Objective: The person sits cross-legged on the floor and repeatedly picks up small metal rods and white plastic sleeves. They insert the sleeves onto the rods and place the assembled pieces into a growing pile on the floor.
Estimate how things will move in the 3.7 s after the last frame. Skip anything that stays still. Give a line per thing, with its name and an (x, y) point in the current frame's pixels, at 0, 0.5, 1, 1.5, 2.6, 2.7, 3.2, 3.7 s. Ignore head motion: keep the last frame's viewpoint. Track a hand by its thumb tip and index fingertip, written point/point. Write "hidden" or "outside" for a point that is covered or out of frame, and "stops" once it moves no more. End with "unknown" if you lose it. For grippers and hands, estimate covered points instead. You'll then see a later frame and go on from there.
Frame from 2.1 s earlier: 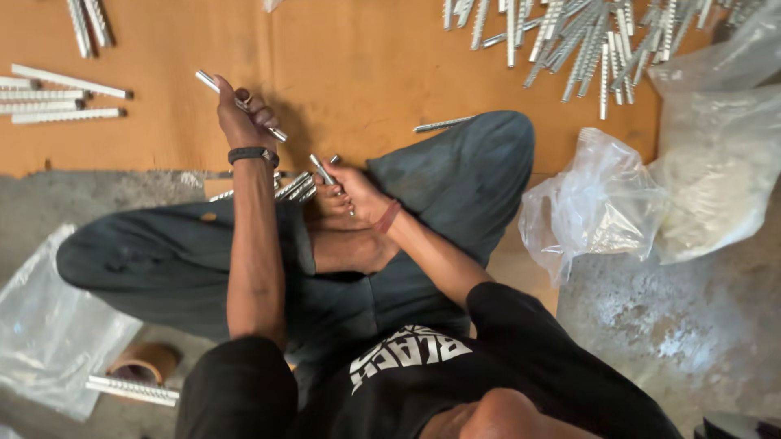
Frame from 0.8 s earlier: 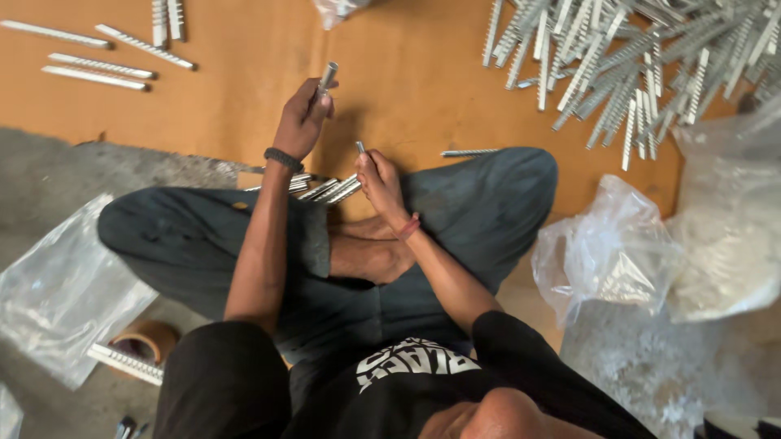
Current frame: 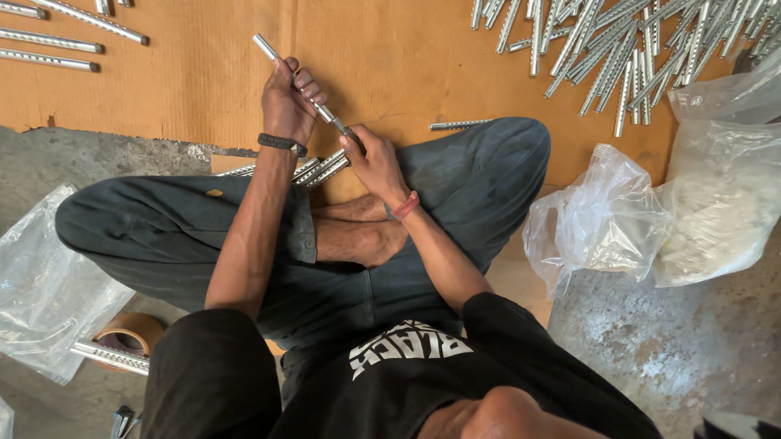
short grey metal hand tool: (355, 141) (341, 167) (350, 153) (363, 147) (352, 174) (351, 177) (355, 168) (357, 155)
perforated silver metal rod: hidden hidden hidden hidden (289, 123) (272, 114) hidden hidden
left hand: (274, 59)/(292, 69) (261, 59)/(283, 72) outside (271, 139)/(267, 137) (315, 148)/(305, 141) (297, 125)/(284, 118) (413, 44)/(403, 55) (303, 172)/(299, 161)
right hand: (343, 138)/(347, 138) (345, 141)/(332, 160) (349, 132)/(347, 150) (367, 125)/(356, 137) (337, 155)/(338, 172) (345, 161)/(341, 185) (351, 142)/(343, 161) (359, 135)/(346, 152)

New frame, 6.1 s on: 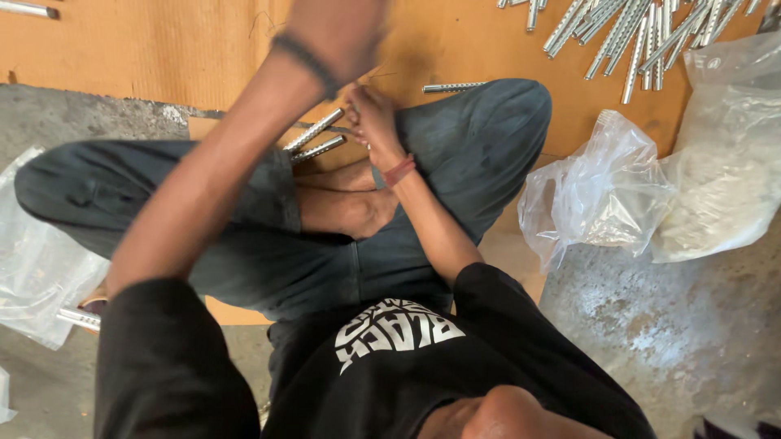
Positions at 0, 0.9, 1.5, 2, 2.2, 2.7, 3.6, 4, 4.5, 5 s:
short grey metal hand tool: (356, 117) (332, 116) (326, 146) (359, 115) (369, 105) (328, 116) (330, 145) (331, 142) (333, 138) (322, 117)
perforated silver metal rod: (314, 130) (271, 61) (241, 50) hidden hidden hidden hidden hidden hidden hidden
perforated silver metal rod: (316, 150) (316, 150) (316, 150) (316, 150) (325, 146) (267, 52) (273, 60) hidden hidden hidden
perforated silver metal rod: hidden hidden hidden (252, 137) (252, 137) (252, 137) (252, 137) (252, 137) (257, 102) (262, 57)
right hand: (353, 89)/(351, 105) (315, 110)/(327, 116) (320, 121)/(318, 145) (365, 90)/(354, 108) (377, 79)/(364, 96) (321, 115)/(325, 128) (323, 117)/(320, 139) (325, 127)/(330, 141) (327, 114)/(324, 132) (318, 113)/(316, 129)

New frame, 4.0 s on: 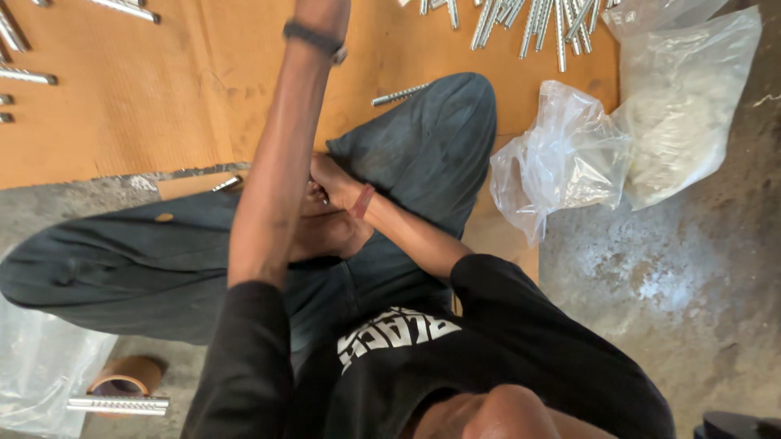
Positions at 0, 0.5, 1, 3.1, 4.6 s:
short grey metal hand tool: (302, 171) (303, 167) (287, 150) (301, 152) (280, 148)
perforated silver metal rod: (223, 185) (220, 150) (217, 107) hidden hidden
right hand: (294, 159)/(301, 171) (292, 146)/(293, 163) (282, 146)/(285, 162) (294, 130)/(292, 149) (272, 148)/(281, 152)

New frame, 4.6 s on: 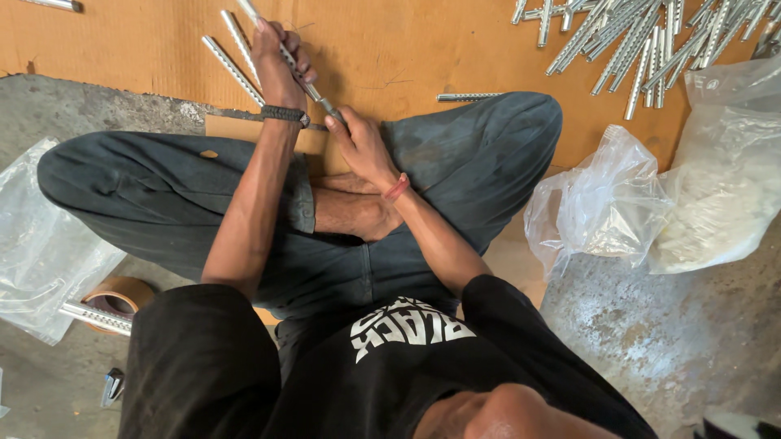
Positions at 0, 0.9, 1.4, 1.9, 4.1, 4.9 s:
short grey metal hand tool: (338, 118) (375, 102) (363, 137) (360, 125) (369, 125) (372, 89)
perforated silver metal rod: (281, 49) (302, 53) (290, 19) hidden hidden hidden
perforated silver metal rod: (234, 72) (234, 72) (234, 72) (234, 72) (234, 72) (306, 70)
left hand: (257, 20)/(285, 38) (338, 76)/(334, 75) (335, 27)/(319, 36) outside unknown
right hand: (331, 116)/(337, 122) (370, 103)/(373, 86) (361, 116)/(352, 135) (362, 104)/(351, 122) (369, 104)/(363, 120) (364, 90)/(362, 89)

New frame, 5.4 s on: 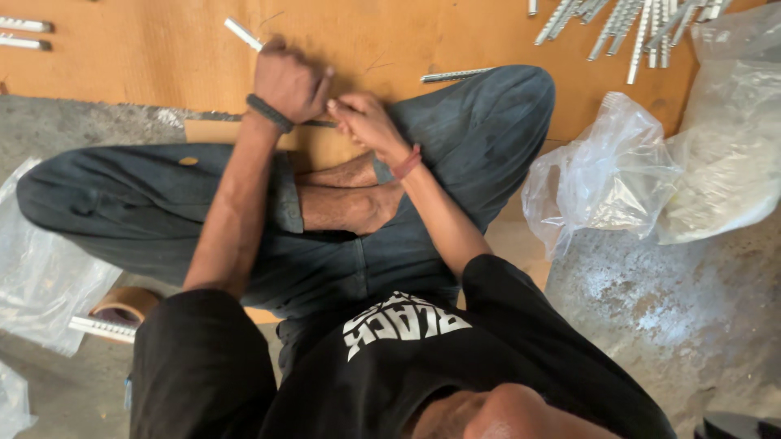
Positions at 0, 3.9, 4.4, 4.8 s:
bunch of silver metal rods: hidden (75, 15) (75, 15) (130, 52)
right hand: (329, 102)/(333, 116) (348, 89)/(341, 111) stops

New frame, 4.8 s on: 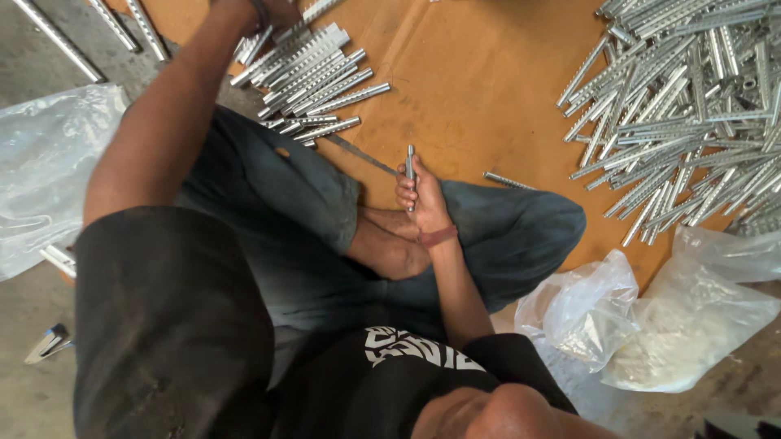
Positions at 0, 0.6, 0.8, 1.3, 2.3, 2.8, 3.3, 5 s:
short grey metal hand tool: (410, 178) (409, 180) (408, 180) (397, 167) (397, 182) (390, 175) (392, 175) (383, 180)
bunch of silver metal rods: (256, 40) (292, 69) (288, 65) (288, 65) (288, 65) hidden hidden hidden
perforated silver metal rod: hidden hidden (301, 52) (362, 85) (396, 93) hidden hidden hidden
left hand: (298, 31)/(276, 7) (302, 91)/(298, 37) (292, 66)/(300, 38) (355, 57)/(362, 58) (417, 68)/(425, 75) outside (307, 18)/(298, 9) (328, 1)/outside
right hand: (416, 156)/(403, 171) (416, 160)/(404, 174) (415, 159)/(403, 174) (400, 169)/(388, 176) (405, 163)/(391, 176) (399, 155)/(384, 169) (400, 157)/(385, 170) (392, 160)/(377, 174)

